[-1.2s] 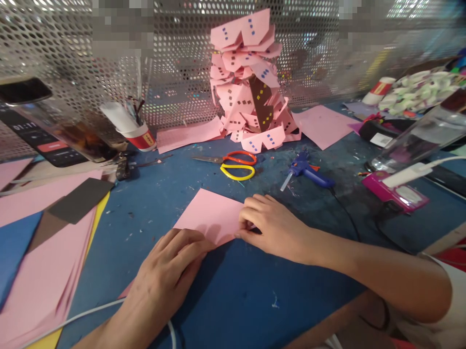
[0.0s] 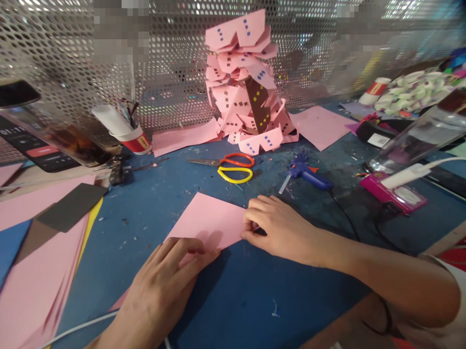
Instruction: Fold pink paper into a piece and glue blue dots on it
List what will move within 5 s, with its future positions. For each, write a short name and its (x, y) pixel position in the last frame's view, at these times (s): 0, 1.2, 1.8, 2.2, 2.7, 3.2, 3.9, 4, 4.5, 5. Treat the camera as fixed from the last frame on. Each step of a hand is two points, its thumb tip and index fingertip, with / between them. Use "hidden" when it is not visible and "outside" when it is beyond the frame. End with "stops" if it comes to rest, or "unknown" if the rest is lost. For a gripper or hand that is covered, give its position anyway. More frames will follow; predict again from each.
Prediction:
left hand: (198, 263)/(218, 253) (198, 263)/(217, 253) (197, 263)/(217, 254) (197, 263)/(217, 254) (199, 265)/(216, 254) (199, 266)/(216, 252) (199, 263)/(219, 253) (199, 263)/(219, 253) (198, 261)/(206, 258) (197, 253)/(199, 248)
right hand: (247, 230)/(253, 232) (252, 228)/(261, 228) (252, 229)/(264, 227) (254, 229)/(266, 225) (259, 226)/(271, 221) (269, 219)/(277, 218) (255, 219)/(253, 221) (243, 235)/(240, 233) (235, 238)/(242, 238) (239, 230)/(246, 231)

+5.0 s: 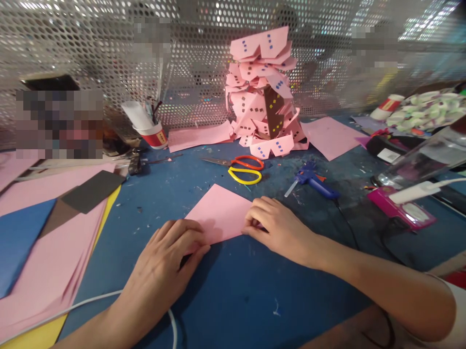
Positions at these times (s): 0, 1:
left hand: (205, 245)/(207, 242) (180, 251)/(177, 253)

